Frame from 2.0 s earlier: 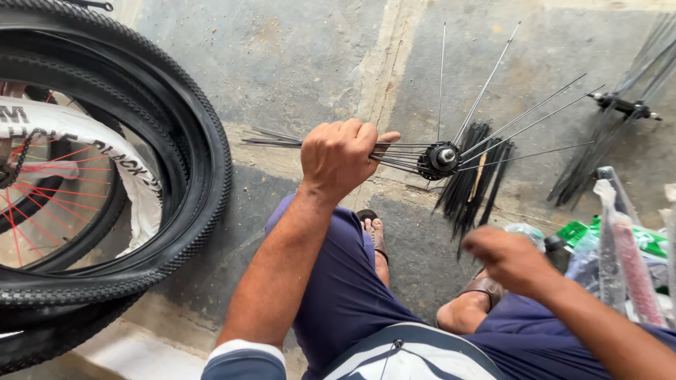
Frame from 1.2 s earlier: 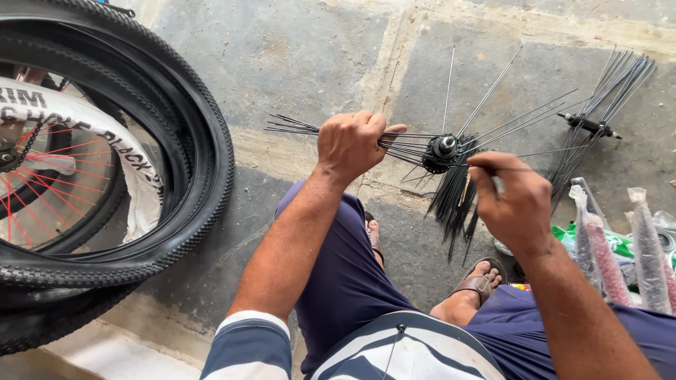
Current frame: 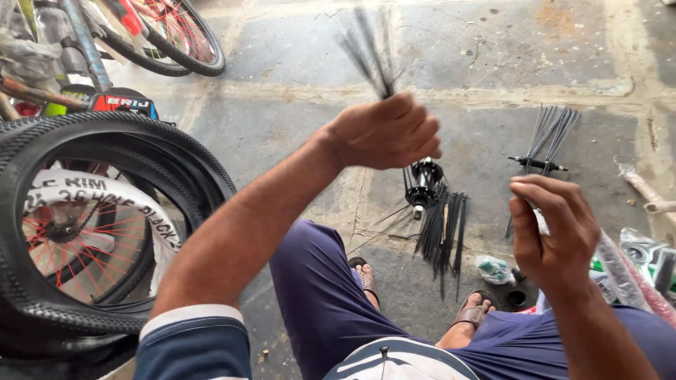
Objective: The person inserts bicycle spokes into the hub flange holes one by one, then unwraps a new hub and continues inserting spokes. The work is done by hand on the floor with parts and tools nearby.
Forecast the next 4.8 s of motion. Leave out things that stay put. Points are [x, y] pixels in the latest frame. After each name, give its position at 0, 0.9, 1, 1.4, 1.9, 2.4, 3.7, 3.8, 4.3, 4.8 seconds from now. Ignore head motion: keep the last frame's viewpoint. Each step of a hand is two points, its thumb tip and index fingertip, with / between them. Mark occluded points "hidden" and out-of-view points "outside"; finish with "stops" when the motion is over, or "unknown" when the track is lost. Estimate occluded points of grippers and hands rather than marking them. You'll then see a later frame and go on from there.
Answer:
black bicycle hub with spokes: [424, 185] [433, 160] [424, 152] [436, 181] [397, 207] [367, 190] [380, 180] [381, 182] [386, 199] [384, 219]
handful of black spokes: hidden hidden hidden hidden hidden hidden [502, 207] [507, 211] [538, 194] [492, 163]
left hand: [446, 151]/[407, 140] [457, 103]/[416, 84] [438, 93]/[393, 80] [414, 218]/[395, 189] [430, 214]/[418, 205] [391, 172]/[381, 182] [373, 148]/[376, 167] [369, 147]/[377, 167] [375, 155]/[382, 172] [369, 174]/[376, 191]
right hand: [514, 196]/[519, 190] [424, 230]/[405, 191] [410, 234]/[399, 218] [544, 157]/[554, 166] [449, 156]/[466, 164] [461, 207]/[468, 209] [478, 203]/[479, 205] [494, 202]/[486, 208] [562, 177]/[552, 183] [482, 163]/[473, 163]

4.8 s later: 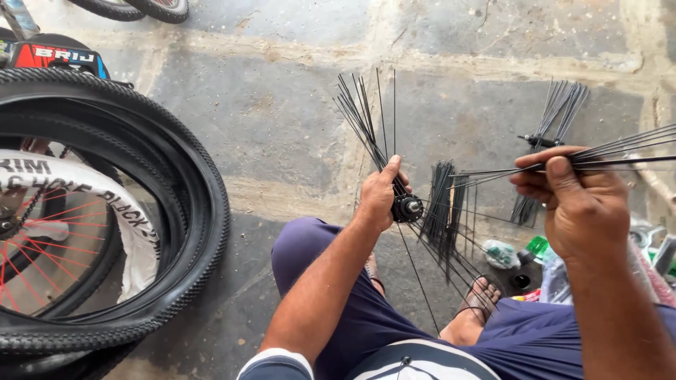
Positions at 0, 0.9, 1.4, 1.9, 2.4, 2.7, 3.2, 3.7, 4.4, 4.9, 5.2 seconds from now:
black bicycle hub with spokes: [408, 208] [419, 210] [421, 210] [408, 198] [418, 206] [411, 196] [411, 198] [409, 199] [401, 199] [404, 199] [407, 192]
handful of black spokes: [570, 160] [535, 170] [526, 192] [589, 150] [466, 181] [540, 147] [545, 160] [440, 158] [467, 171] [460, 177] [509, 176]
left hand: [393, 157]/[399, 176] [421, 165]/[422, 175] [425, 165]/[429, 166] [399, 157]/[401, 162] [421, 162]/[420, 169] [397, 148]/[409, 161] [398, 149]/[412, 167] [399, 145]/[415, 165] [390, 146]/[408, 163] [390, 146]/[409, 164] [382, 144]/[400, 159]
right hand: [557, 160]/[543, 159] [512, 174]/[488, 185] [471, 196]/[465, 199] [627, 149]/[602, 142] [464, 185]/[455, 178] [519, 151]/[518, 147] [523, 162]/[519, 160] [439, 166]/[439, 164] [435, 184]/[429, 184] [436, 185]/[432, 182] [488, 164]/[480, 160]

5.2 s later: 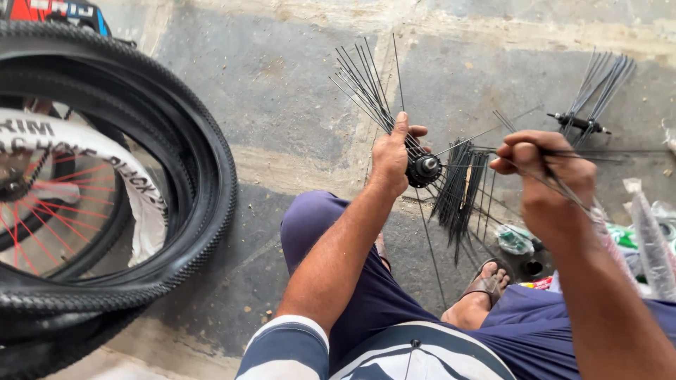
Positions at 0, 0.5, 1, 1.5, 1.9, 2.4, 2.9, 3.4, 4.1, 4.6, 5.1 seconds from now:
black bicycle hub with spokes: [424, 169] [434, 169] [436, 171] [435, 171] [441, 170] [443, 169] [440, 164] [436, 164] [441, 169] [434, 161] [433, 163]
handful of black spokes: [544, 158] [473, 173] [480, 166] [491, 181] [574, 154] [510, 151] [593, 153] [595, 145] [564, 118] [593, 123] [634, 162]
left hand: [400, 116]/[419, 134] [409, 118]/[430, 137] [410, 118]/[431, 137] [407, 118]/[428, 135] [412, 118]/[433, 136] [414, 117]/[436, 136] [402, 118]/[427, 132] [398, 117]/[424, 132] [408, 119]/[431, 136] [392, 118]/[419, 130] [387, 121]/[412, 132]
right hand: [521, 143]/[511, 138] [468, 172]/[464, 157] [468, 184]/[461, 175] [491, 186]/[467, 174] [543, 147]/[538, 151] [485, 134]/[478, 130] outside/[657, 145] outside/[657, 147] [552, 99]/[552, 111] [581, 133]/[570, 128] outside

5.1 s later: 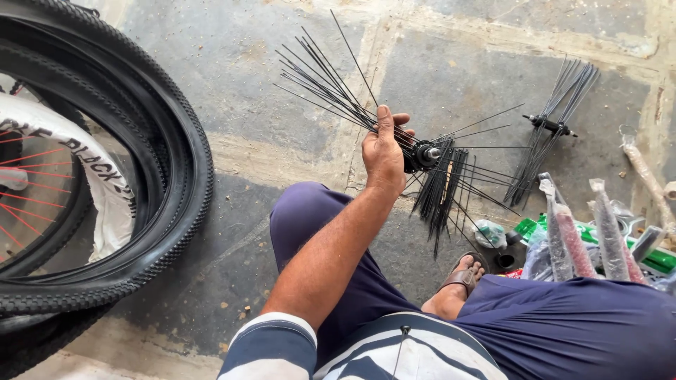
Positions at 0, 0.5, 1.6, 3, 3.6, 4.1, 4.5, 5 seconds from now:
handful of black spokes: [612, 160] [647, 199] [555, 171] [515, 160] [520, 148] [528, 150] [509, 139] [577, 171]
right hand: [661, 212]/[645, 213] [622, 197]/[606, 203] [504, 158]/[500, 159] [507, 142]/[490, 151] [465, 144]/[460, 150] [494, 139]/[482, 141] [457, 139]/[452, 138] [551, 167]/[537, 166]

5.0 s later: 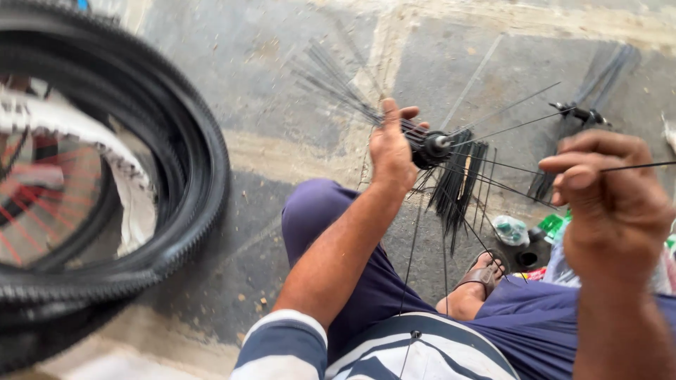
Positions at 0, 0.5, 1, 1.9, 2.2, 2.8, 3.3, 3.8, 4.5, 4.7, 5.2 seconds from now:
black bicycle hub with spokes: [431, 148] [445, 146] [439, 144] [507, 146] [543, 140] outside [629, 78] [584, 98] stops
handful of black spokes: [602, 169] [535, 166] hidden hidden hidden hidden hidden hidden hidden hidden hidden
left hand: [384, 104]/[407, 114] [389, 103]/[419, 113] [385, 104]/[410, 114] [552, 160]/[538, 125] [492, 157]/[488, 126] [461, 134]/[456, 124] [469, 150]/[463, 140] [472, 158]/[464, 146] [466, 165]/[460, 152] [469, 168]/[461, 156] [454, 171]/[447, 158]
right hand: [573, 164]/[558, 163] [463, 164]/[476, 162] [501, 180]/[526, 133] [577, 83]/[573, 88] outside/[660, 74] outside outside [583, 134]/[593, 136] [472, 187]/[479, 186] [477, 212]/[497, 195] [506, 219]/[519, 207]

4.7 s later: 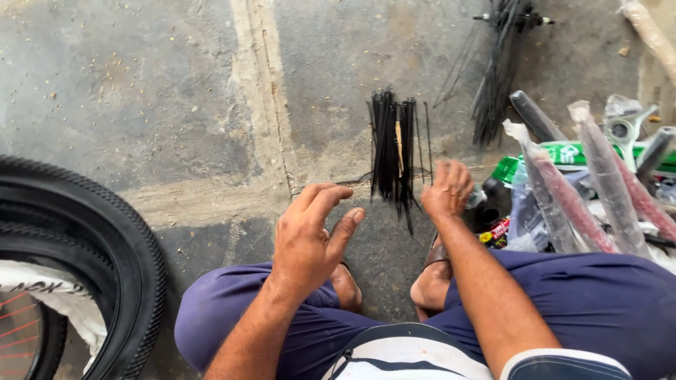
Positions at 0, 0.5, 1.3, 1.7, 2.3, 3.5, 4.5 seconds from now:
red fork in plastic wrap: [607, 206] [607, 206] [607, 206] [607, 206] outside [575, 285] [551, 337]
dark fork in plastic wrap: [610, 185] [610, 185] [610, 185] [610, 185] [639, 259] [528, 282] [530, 278]
white bag of parts: hidden outside outside outside outside outside [642, 277]
left hand: [361, 212]/[350, 193] [354, 204]/[343, 185] [356, 244]/[347, 225] [387, 254]/[377, 236] [372, 237]/[362, 222] stops
right hand: [421, 181]/[437, 157] [451, 184]/[463, 163] [501, 284]/[524, 266] [481, 297]/[500, 281] [564, 210]/[631, 178] [503, 290]/[566, 262] [647, 291]/[663, 286]

